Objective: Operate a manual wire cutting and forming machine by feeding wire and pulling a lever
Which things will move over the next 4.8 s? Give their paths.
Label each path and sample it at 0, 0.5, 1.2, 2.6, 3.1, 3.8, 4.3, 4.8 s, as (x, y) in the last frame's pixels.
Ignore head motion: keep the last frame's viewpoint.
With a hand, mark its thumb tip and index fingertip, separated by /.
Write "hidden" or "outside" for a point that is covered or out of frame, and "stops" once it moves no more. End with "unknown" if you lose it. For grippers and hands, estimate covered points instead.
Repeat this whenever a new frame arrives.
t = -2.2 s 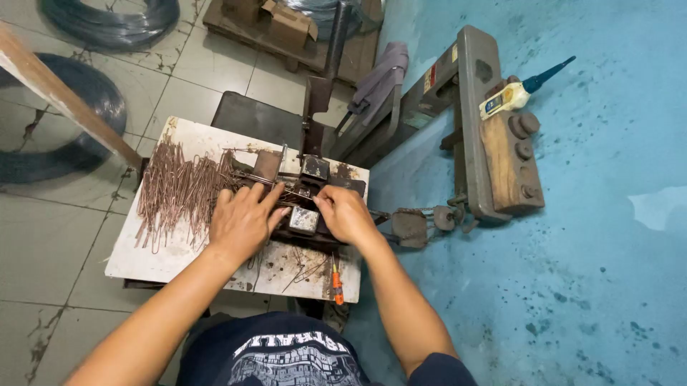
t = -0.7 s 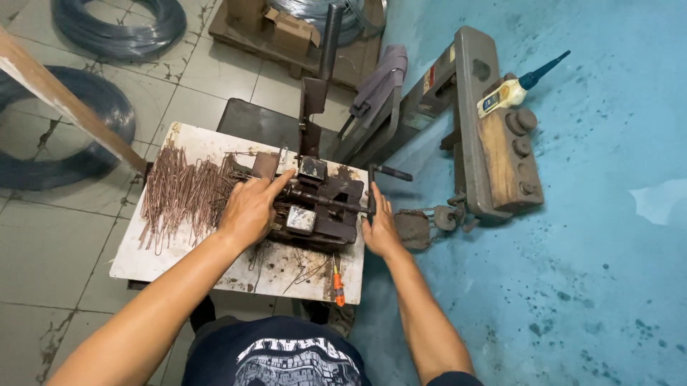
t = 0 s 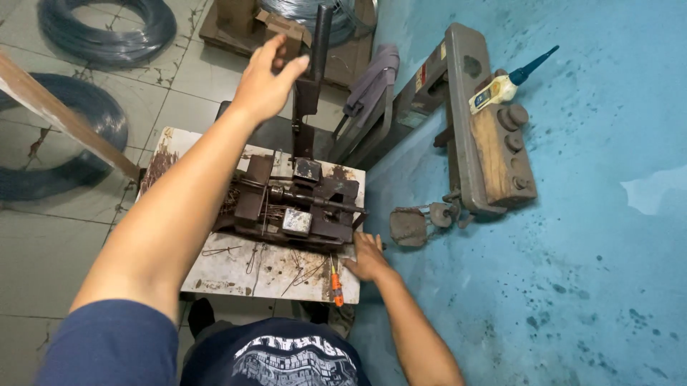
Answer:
black hinged clamp lever: (316, 73) (325, 102) (305, 229) (304, 222) stops
black metal hand crank: (359, 223) (362, 244) (366, 190) (364, 240) (365, 190) (379, 173) (360, 236) (380, 173)
left hand: (304, 57)/(283, 35) (351, 103)/(340, 98) (322, 297)/(306, 287) (309, 285)/(302, 287) stops
right hand: (342, 259)/(353, 230) (367, 290)/(367, 278) (369, 180)/(367, 166) (371, 294)/(382, 289) (366, 181)/(365, 172) (402, 156)/(403, 147) (354, 275)/(357, 262) (403, 154)/(405, 143)

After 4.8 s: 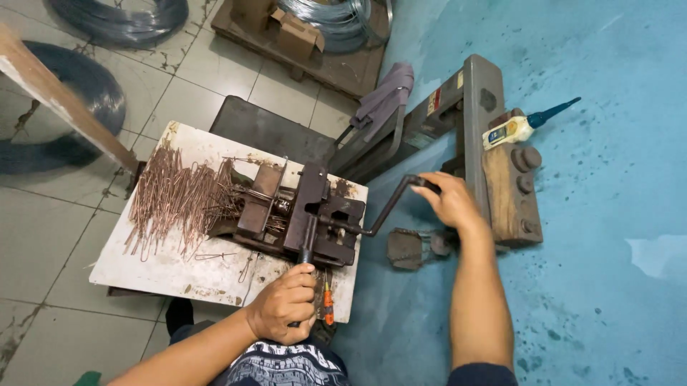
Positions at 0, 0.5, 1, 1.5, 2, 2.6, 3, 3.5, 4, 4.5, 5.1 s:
black hinged clamp lever: (307, 244) (310, 244) (313, 237) (350, 136) (339, 96) stops
black metal hand crank: (390, 206) (368, 237) (386, 290) (418, 355) (402, 311) (400, 290) (402, 293) (369, 270) (372, 241) stops
left hand: (308, 315)/(301, 317) (311, 317)/(305, 316) (322, 310)/(312, 311) (392, 138)/(362, 133) (335, 113)/(334, 83) (286, 211)/(281, 200) (282, 210)/(279, 211) (203, 177)/(208, 173) (208, 200)/(202, 200) (211, 191)/(207, 188) (215, 157)/(210, 156)
right hand: (414, 188)/(416, 177) (369, 240)/(364, 240) (345, 293)/(366, 315) (367, 301)/(377, 316) (357, 291)/(360, 295) (353, 293)/(360, 295) (353, 295)/(360, 297) (350, 279)/(363, 266) (345, 282)/(352, 268) (346, 291)/(352, 279) (347, 293)/(349, 290)

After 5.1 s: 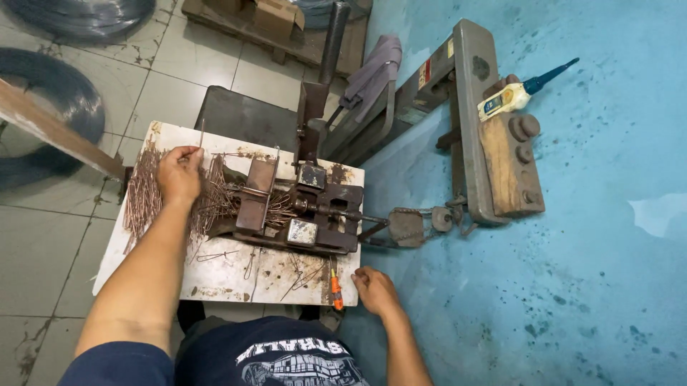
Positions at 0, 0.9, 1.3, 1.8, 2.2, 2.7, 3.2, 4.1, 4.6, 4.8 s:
black hinged clamp lever: (325, 78) (325, 78) (325, 78) (325, 78) (325, 78) (325, 78) (325, 78) (325, 78) (329, 77) (332, 182)
black metal hand crank: (375, 229) (375, 229) (375, 229) (375, 229) (375, 229) (375, 229) (375, 228) (372, 236) (371, 238) (380, 264)
thin copper wire piece: (201, 145) (276, 197) (290, 204) (289, 202) (287, 209) hidden hidden hidden hidden hidden
left hand: (204, 154)/(200, 153) (277, 198)/(270, 185) (250, 209)/(248, 189) (277, 225)/(277, 197) (279, 212)/(277, 198) (266, 210)/(272, 202) (265, 217)/(275, 185) (306, 158)/(298, 115) (369, 52)/(360, 22) (377, 182)/(356, 186)
right hand: (354, 278)/(356, 275) (314, 223)/(311, 221) (336, 215)/(332, 214) (316, 209)/(316, 211) (301, 227)/(302, 229) (361, 234)/(360, 220) (360, 231)/(365, 235) (350, 262)/(357, 232) (349, 269)/(356, 244) (364, 295)/(362, 282)

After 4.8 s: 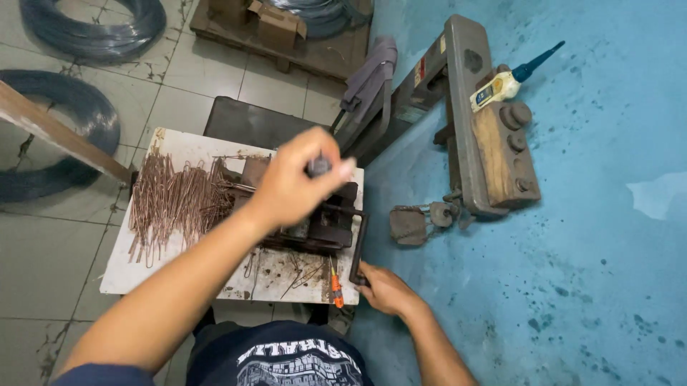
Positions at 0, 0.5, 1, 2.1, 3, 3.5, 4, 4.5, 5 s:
black hinged clamp lever: (317, 172) (303, 227) stops
black metal hand crank: (359, 247) (374, 184) (357, 215) (352, 222) (351, 232) (367, 173) (347, 235) (371, 177) (363, 197)
left hand: (351, 164)/(332, 169) (320, 313)/(309, 298) (315, 294)/(300, 296) stops
right hand: (359, 288)/(358, 276) (407, 163)/(415, 154) (356, 235)/(356, 227) (349, 255)/(355, 249) (352, 272)/(355, 261) (393, 153)/(399, 142) (352, 283)/(356, 274) (409, 171)/(408, 162) (364, 190)/(361, 180)

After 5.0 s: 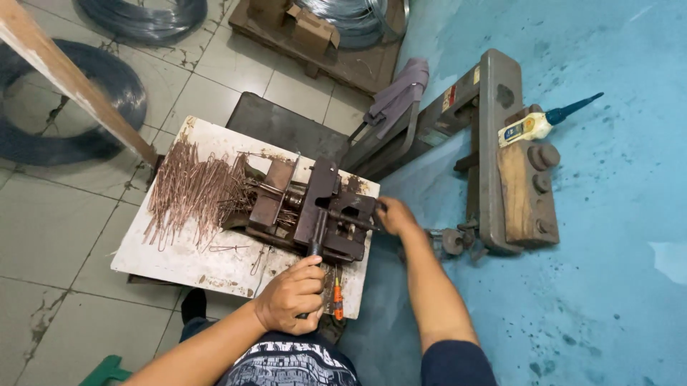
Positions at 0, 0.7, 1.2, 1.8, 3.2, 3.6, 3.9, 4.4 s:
black hinged clamp lever: (318, 237) (349, 196) (355, 96) (350, 89) stops
black metal hand crank: (379, 217) (408, 276) (392, 265) (380, 244) (387, 232) stops
thin copper wire piece: hidden hidden hidden hidden hidden (220, 132) (256, 161) (292, 208)
left hand: (318, 307)/(311, 307) (386, 194)/(368, 188) (371, 93)/(362, 67) (327, 93)/(330, 67) (219, 162)/(216, 163) (213, 127)/(209, 108) (247, 163)/(249, 142) (273, 203)/(266, 173)
right hand: (377, 209)/(376, 198) (382, 297)/(396, 320) (363, 280)/(376, 294) (362, 269)/(374, 255) (357, 284)/(362, 273) (350, 282)/(348, 277) (322, 251)/(322, 231) (322, 234)/(324, 232)

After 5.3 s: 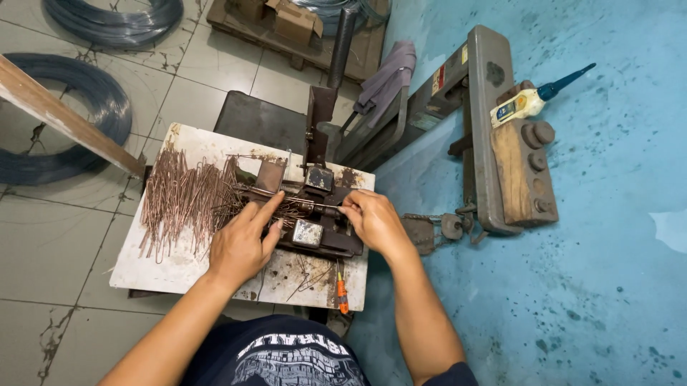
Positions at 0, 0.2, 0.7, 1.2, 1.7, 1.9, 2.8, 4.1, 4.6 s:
black hinged clamp lever: (334, 84) (334, 84) (334, 84) (334, 84) (334, 84) (334, 84) (334, 84) (317, 241) (315, 240)
black metal hand crank: (385, 229) (385, 229) (385, 229) (385, 229) (380, 231) (377, 225) (372, 230) (403, 225) (373, 225)
left hand: (280, 225)/(282, 197) (283, 229)/(285, 198) (284, 216)/(285, 201) (265, 207)/(275, 216) (271, 208)/(278, 200) (271, 209)/(279, 201) (287, 210)/(287, 182) (330, 308)/(321, 301) (324, 315)/(314, 305)
right hand: (343, 211)/(344, 211) (323, 211)/(325, 211) (313, 224)/(315, 226) (264, 276)/(266, 251) (380, 245)/(389, 231) (367, 237)/(372, 236) (361, 264)/(365, 240) (431, 229)/(435, 218) (364, 237)/(370, 235)

